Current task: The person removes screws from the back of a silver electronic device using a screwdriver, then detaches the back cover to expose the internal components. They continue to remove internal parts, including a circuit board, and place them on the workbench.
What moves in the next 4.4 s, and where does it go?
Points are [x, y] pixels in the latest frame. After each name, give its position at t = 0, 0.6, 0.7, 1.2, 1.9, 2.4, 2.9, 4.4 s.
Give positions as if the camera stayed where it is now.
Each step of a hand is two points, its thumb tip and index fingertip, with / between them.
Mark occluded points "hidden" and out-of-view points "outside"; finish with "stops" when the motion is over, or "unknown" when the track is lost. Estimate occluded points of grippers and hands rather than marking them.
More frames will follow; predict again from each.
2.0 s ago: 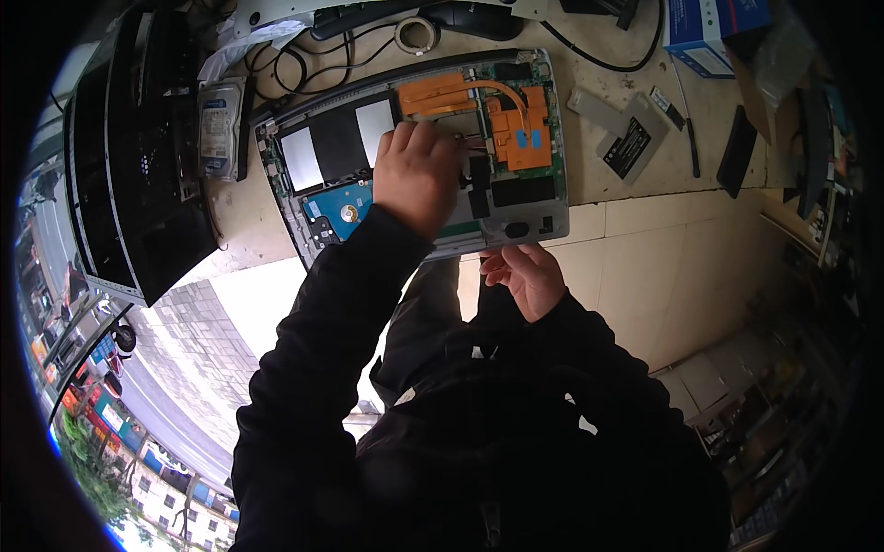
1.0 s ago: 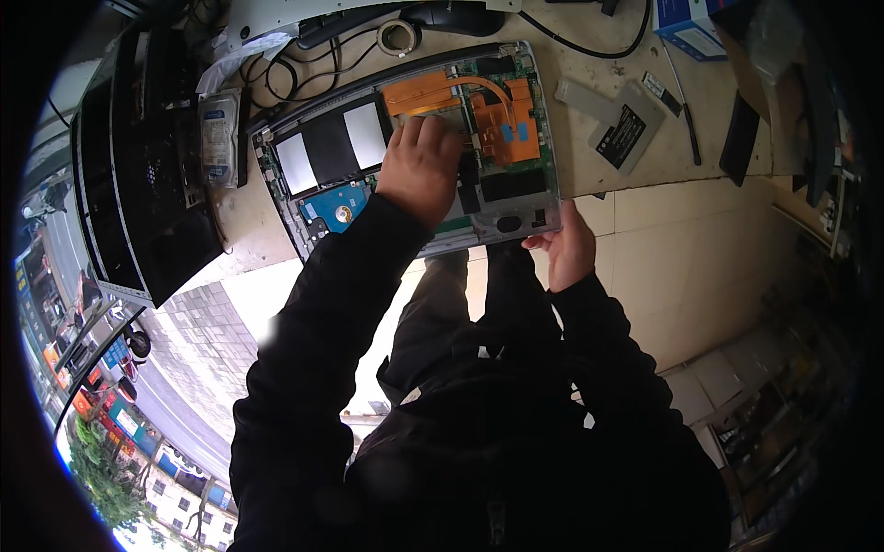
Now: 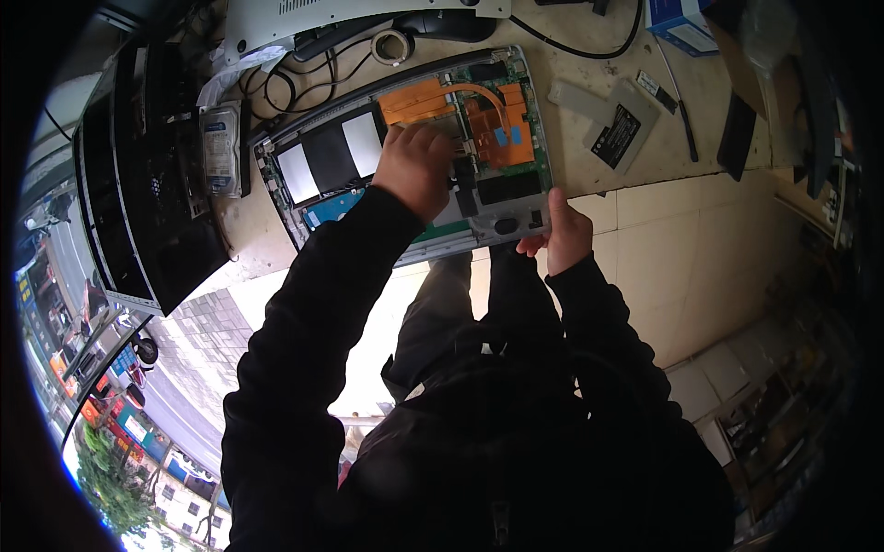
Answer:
opened silver laptop: [406, 157] [405, 174] [399, 171] [386, 178] stops
left hand: [437, 159]/[444, 154] [438, 192]/[432, 182] [437, 191]/[432, 181] [318, 224]/[302, 211] [303, 210]/[307, 197] [301, 205]/[307, 195] [310, 199]/[316, 186] [320, 192]/[322, 194]
right hand: [560, 187]/[529, 216] [562, 211]/[568, 216] [551, 191]/[556, 189] [415, 169]/[422, 154] [425, 157]/[427, 160] [424, 155]/[423, 157] [417, 157]/[422, 159] [372, 151]/[379, 135]

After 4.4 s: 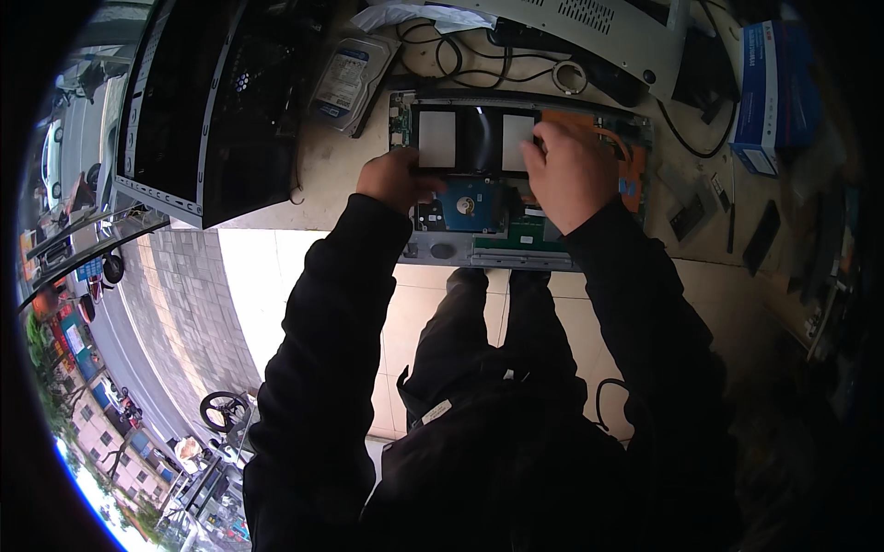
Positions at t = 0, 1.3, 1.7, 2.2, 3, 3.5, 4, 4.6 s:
black and silver battery pack: [478, 139] [491, 144] [492, 144] [482, 139] [480, 146] [477, 146] [476, 141] [458, 137]
left hand: [426, 168]/[425, 171] [426, 163]/[433, 169] [420, 161]/[433, 157] [418, 136]/[421, 131] [457, 113]/[442, 117] [459, 118]/[445, 114] [459, 112]/[446, 107] [436, 147]/[445, 120]
right hand: [515, 153]/[526, 142] [425, 133]/[442, 112] [407, 118]/[442, 110] [494, 90]/[490, 74] [543, 147]/[547, 132] [522, 153]/[532, 150] [520, 144]/[521, 155] [684, 231]/[704, 219]

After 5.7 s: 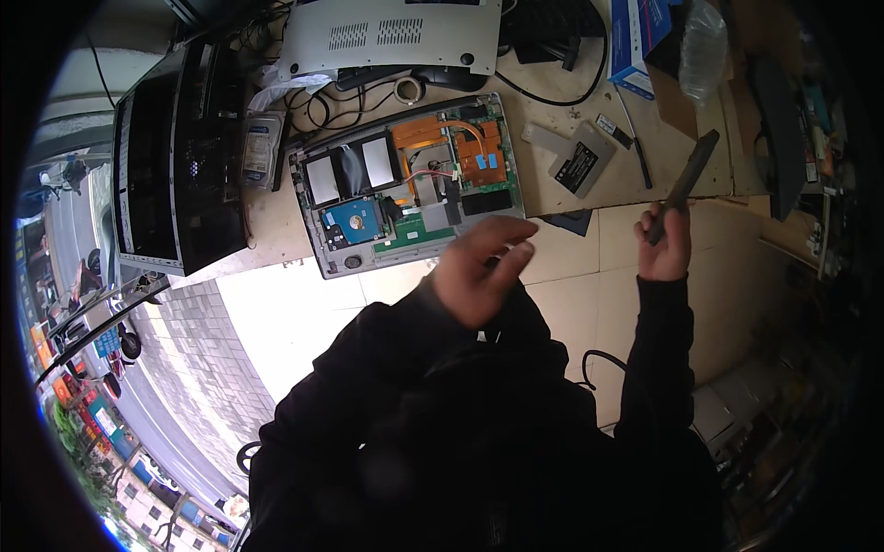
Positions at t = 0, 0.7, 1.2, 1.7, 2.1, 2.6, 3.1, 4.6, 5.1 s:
black smartphone: [684, 186] [553, 193] [529, 187] [531, 189] [516, 203] [465, 314] [385, 259] [388, 273] [396, 309]
left hand: [518, 248]/[525, 223] [505, 189]/[549, 201] [476, 177]/[528, 173] [476, 181]/[531, 177] [463, 202]/[527, 200] [386, 289]/[417, 285] [303, 262]/[333, 249] [304, 284]/[310, 279] [305, 309]/[317, 297]
right hand: [669, 211]/[671, 185] [579, 222]/[560, 197] [511, 289]/[549, 176] [531, 271]/[542, 183] [566, 248]/[541, 200] [516, 280]/[496, 271] [485, 222]/[472, 180] [495, 255]/[483, 169] [513, 286]/[509, 192]

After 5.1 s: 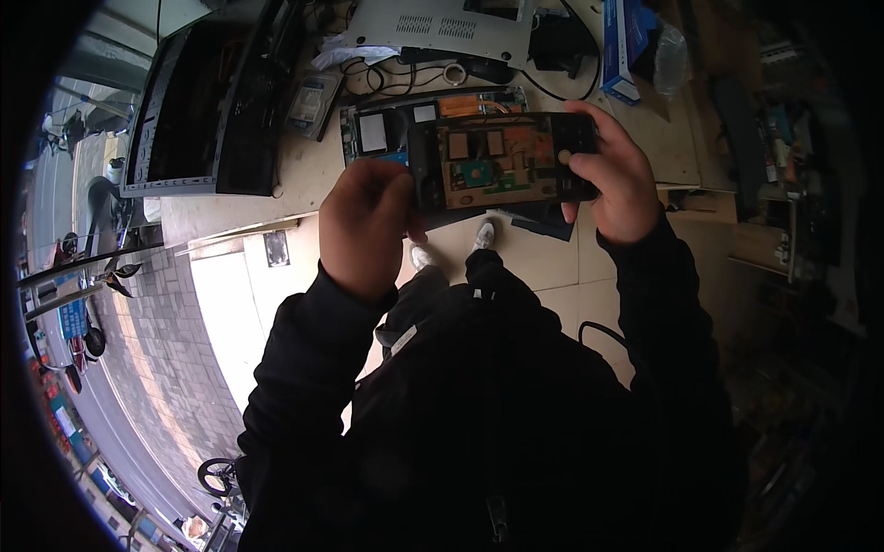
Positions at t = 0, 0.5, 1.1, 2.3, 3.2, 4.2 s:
black smartphone: [503, 161] [504, 163] [506, 172] [670, 163] [670, 154] [682, 164]
left hand: [402, 178]/[409, 176] [398, 181]/[404, 180] [411, 186]/[417, 181] [412, 205]/[412, 209] [327, 193]/[332, 196] [432, 172]/[435, 176]
right hand: [578, 155]/[565, 109] [578, 153]/[568, 106] [588, 154]/[560, 136] [684, 183]/[673, 182] [642, 168]/[653, 168] [682, 189]/[694, 201]

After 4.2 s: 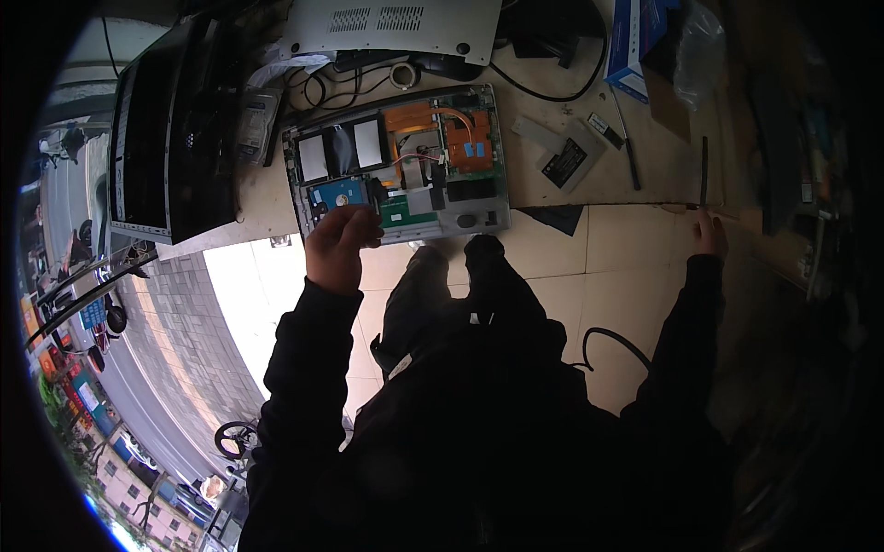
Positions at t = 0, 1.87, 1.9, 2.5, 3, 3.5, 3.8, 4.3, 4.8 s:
black smartphone: [704, 174] [408, 355] [409, 352] [684, 191] [693, 174] [673, 148] stops
left hand: [363, 213]/[373, 211] [283, 343]/[342, 329] [283, 341]/[342, 328] [339, 252]/[364, 256] [294, 196]/[297, 192] [320, 168]/[310, 168] [325, 162]/[319, 160] [329, 170]/[332, 162] [335, 167]/[337, 157]
right hand: [700, 208]/[715, 217] [513, 379]/[496, 325] [524, 373]/[499, 321] [703, 236]/[694, 221] [702, 200]/[692, 194] [442, 152]/[442, 134] [386, 154]/[406, 128] [384, 156]/[401, 141] [386, 146]/[396, 141]

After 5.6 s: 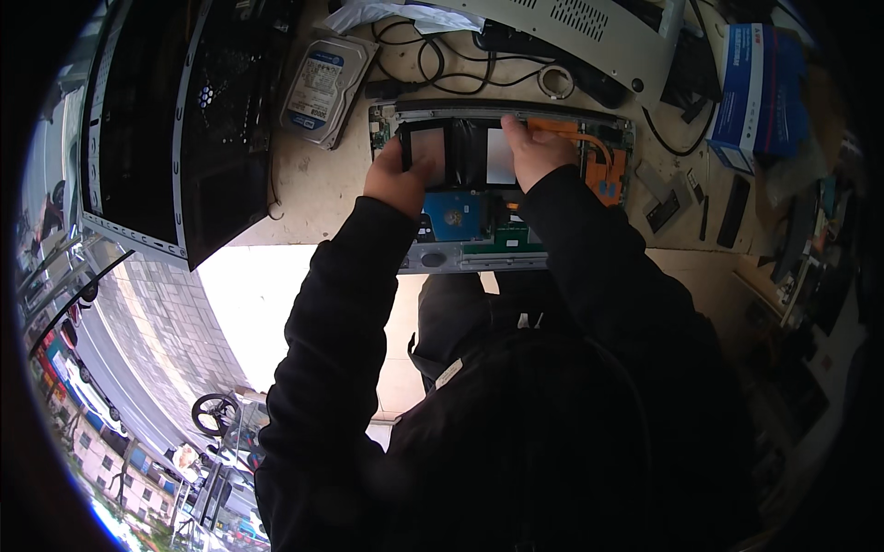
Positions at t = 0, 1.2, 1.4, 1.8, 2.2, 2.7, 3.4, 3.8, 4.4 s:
left hand: [430, 161]/[428, 143] [431, 139]/[431, 138] [422, 123]/[410, 125] [419, 111]/[424, 123] [427, 111]/[425, 116] [418, 119]/[420, 117] [429, 130]/[421, 123] [443, 137]/[420, 124] [446, 131]/[422, 126]
right hand: [509, 121]/[516, 148] [512, 104]/[522, 132] [507, 104]/[517, 132] [505, 105]/[511, 128] [509, 103]/[511, 131] [506, 104]/[503, 133] [505, 105]/[503, 131] [510, 105]/[505, 127] [510, 103]/[507, 123]

